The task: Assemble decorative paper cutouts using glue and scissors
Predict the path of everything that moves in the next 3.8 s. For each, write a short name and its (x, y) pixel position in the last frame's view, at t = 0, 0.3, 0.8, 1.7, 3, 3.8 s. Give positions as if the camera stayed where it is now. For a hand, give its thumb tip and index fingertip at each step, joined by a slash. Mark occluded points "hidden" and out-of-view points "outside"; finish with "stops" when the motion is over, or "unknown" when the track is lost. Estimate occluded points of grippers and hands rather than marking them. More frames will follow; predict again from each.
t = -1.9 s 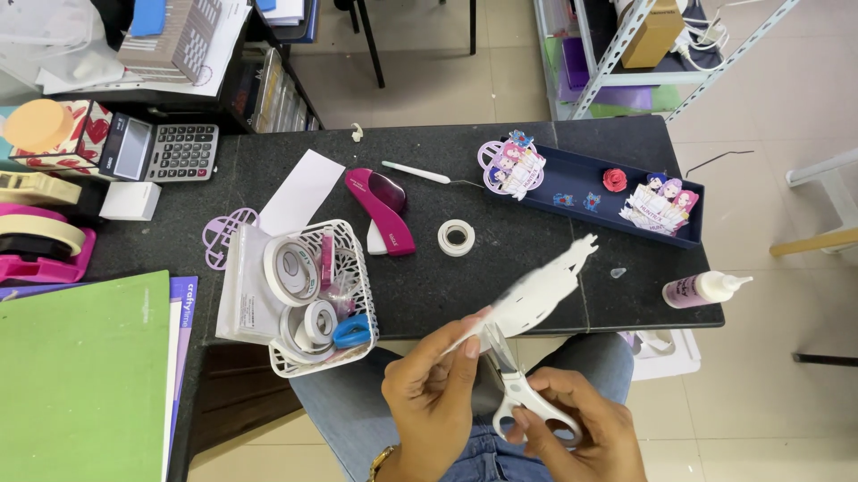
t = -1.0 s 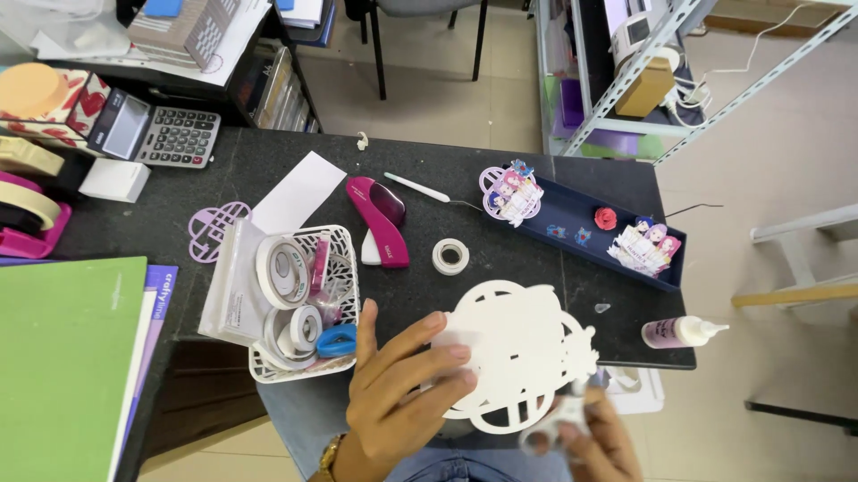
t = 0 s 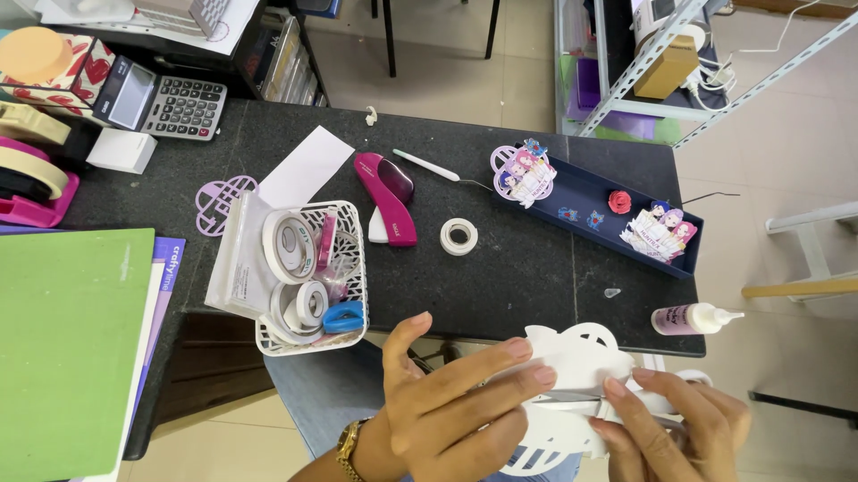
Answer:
white paper cutout: (563, 395) (565, 392) (570, 390) (546, 374) (483, 299) (487, 293)
white-handled scissors: (614, 402) (613, 409) (619, 415) (688, 360) (573, 302) (555, 293)
left hand: (510, 413)/(508, 432) (511, 415)/(511, 432) (505, 412)/(509, 435) (487, 373)/(492, 393) (469, 308)/(462, 279) (504, 314)/(494, 269)
right hand: (599, 411)/(611, 381) (595, 413)/(610, 388) (597, 407)/(616, 403) (684, 365)/(681, 344) (565, 308)/(580, 292) (562, 301)/(567, 294)

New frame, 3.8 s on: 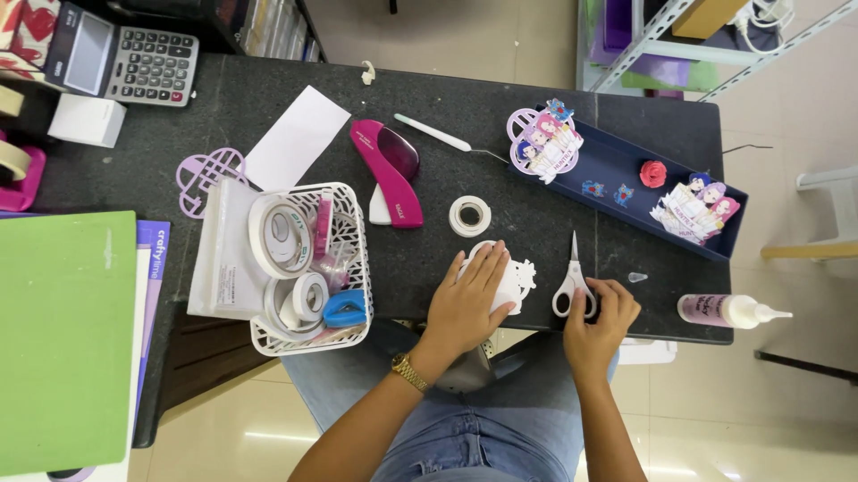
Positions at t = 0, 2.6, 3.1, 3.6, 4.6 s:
white paper cutout: (499, 280) outside outside (557, 440) (500, 274)
left hand: (517, 303)/(507, 253) (604, 448)/(623, 371) (612, 459)/(638, 395) (528, 404)/(504, 356) (527, 305)/(510, 255)

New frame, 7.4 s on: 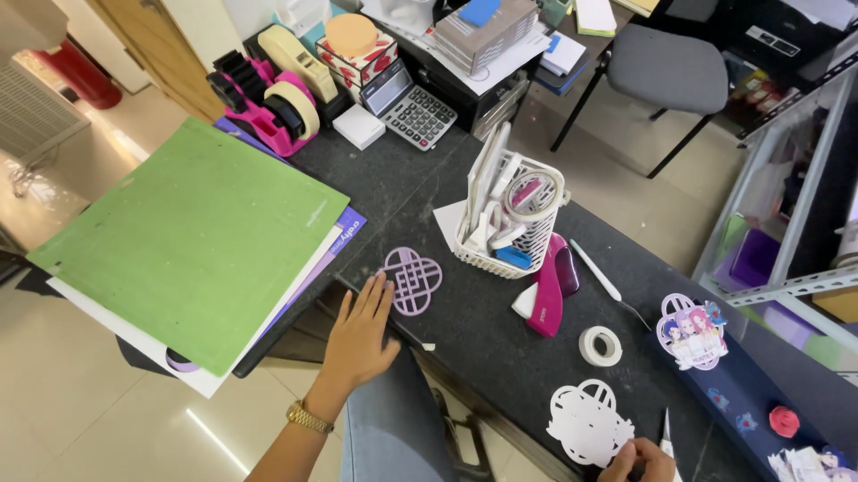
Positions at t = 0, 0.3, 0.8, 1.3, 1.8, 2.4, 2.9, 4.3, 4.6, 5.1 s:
purple lattice paper cutout: (410, 281) (420, 333) (572, 451) outside outside outside outside outside outside outside
left hand: (396, 340)/(394, 286) (389, 337)/(403, 323) (531, 462)/(536, 461) outside outside outside outside outside outside outside/(575, 476)
right hand: (634, 445)/(632, 448) (640, 452)/(635, 452) outside/(642, 471) outside outside outside outside outside outside outside

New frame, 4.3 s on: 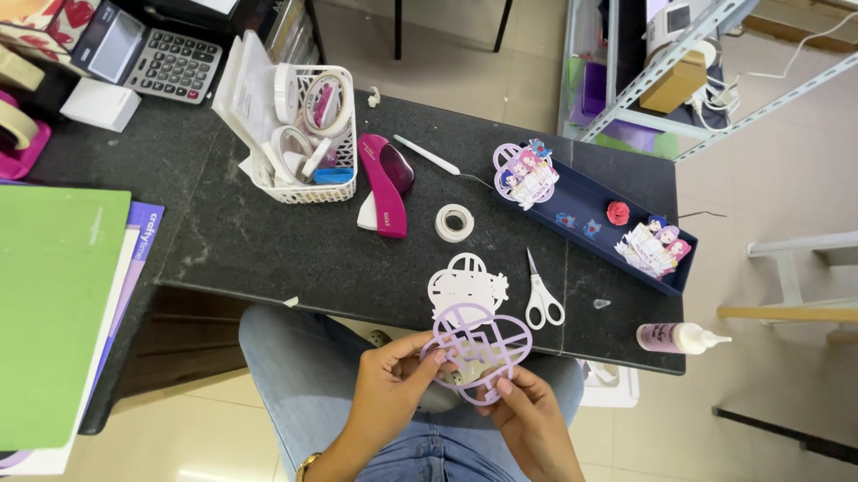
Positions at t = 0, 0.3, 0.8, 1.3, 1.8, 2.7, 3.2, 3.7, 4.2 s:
purple lattice paper cutout: (476, 351) (472, 347) (467, 342) (466, 339) (468, 338) (473, 351) (452, 376) (435, 381) (451, 385)
left hand: (442, 356)/(448, 338) (440, 355)/(444, 336) (436, 352)/(439, 334) (434, 354)/(436, 334) (435, 350)/(440, 336) (448, 363)/(446, 351) (450, 392)/(453, 367) (434, 377)/(439, 358) (435, 389)/(439, 365)
right hand: (499, 381)/(487, 379) (503, 372)/(488, 374) (495, 380)/(495, 383) (518, 372)/(495, 369) (516, 372)/(498, 369) (482, 375)/(476, 362) (452, 395)/(450, 386) (436, 439)/(422, 401) (445, 397)/(441, 388)

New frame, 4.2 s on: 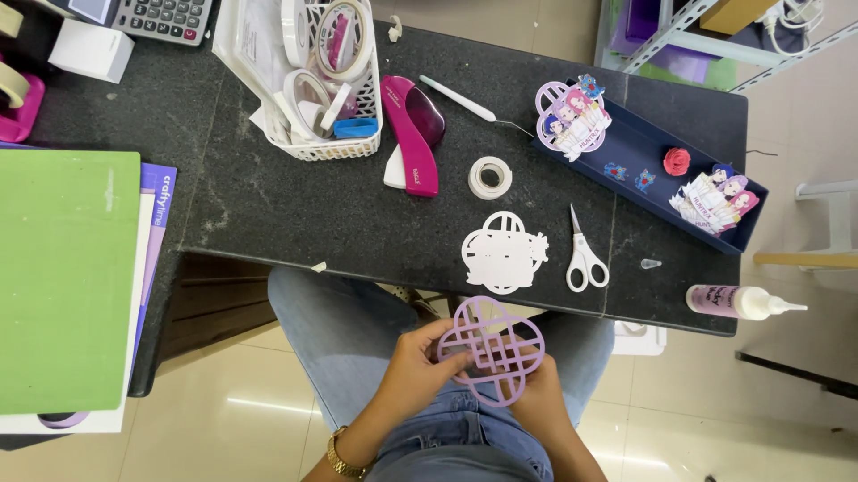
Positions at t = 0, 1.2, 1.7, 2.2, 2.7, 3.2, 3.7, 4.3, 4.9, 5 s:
purple lattice paper cutout: (491, 351) (528, 303) (506, 300) (500, 254) stops
left hand: (474, 356)/(477, 330) (474, 337)/(456, 284) (488, 300)/(501, 291) (469, 254)/(466, 237) (471, 259)/(467, 236) (481, 282)/(474, 237) (479, 281)/(476, 231) (479, 279)/(475, 230) (476, 268)/(474, 226) (476, 265)/(474, 224)
right hand: (485, 363)/(479, 353) (550, 326)/(551, 328) (544, 302)/(554, 279) (530, 255)/(535, 249) (531, 251)/(537, 245) stops

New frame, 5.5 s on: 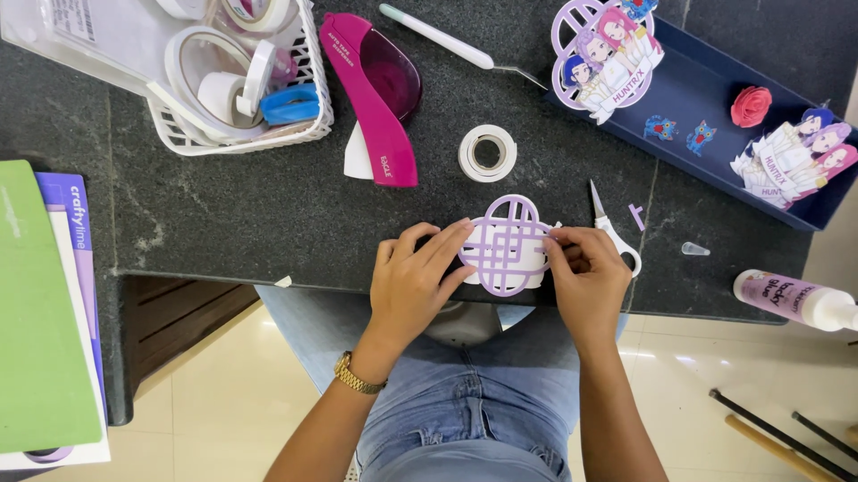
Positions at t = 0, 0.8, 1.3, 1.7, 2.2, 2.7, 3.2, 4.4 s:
left hand: (475, 263)/(471, 224) (479, 269)/(472, 226) (480, 268)/(472, 230) (481, 267)/(472, 230) (481, 266)/(472, 228) (483, 270)/(470, 226) (434, 275)/(434, 247) (556, 385)/(524, 289)
right hand: (551, 240)/(554, 232) (555, 237)/(558, 233) (555, 236)/(557, 231) (556, 236)/(558, 230) (556, 236)/(557, 232) (591, 247)/(600, 246) (639, 309)/(645, 306) (761, 304)/outside

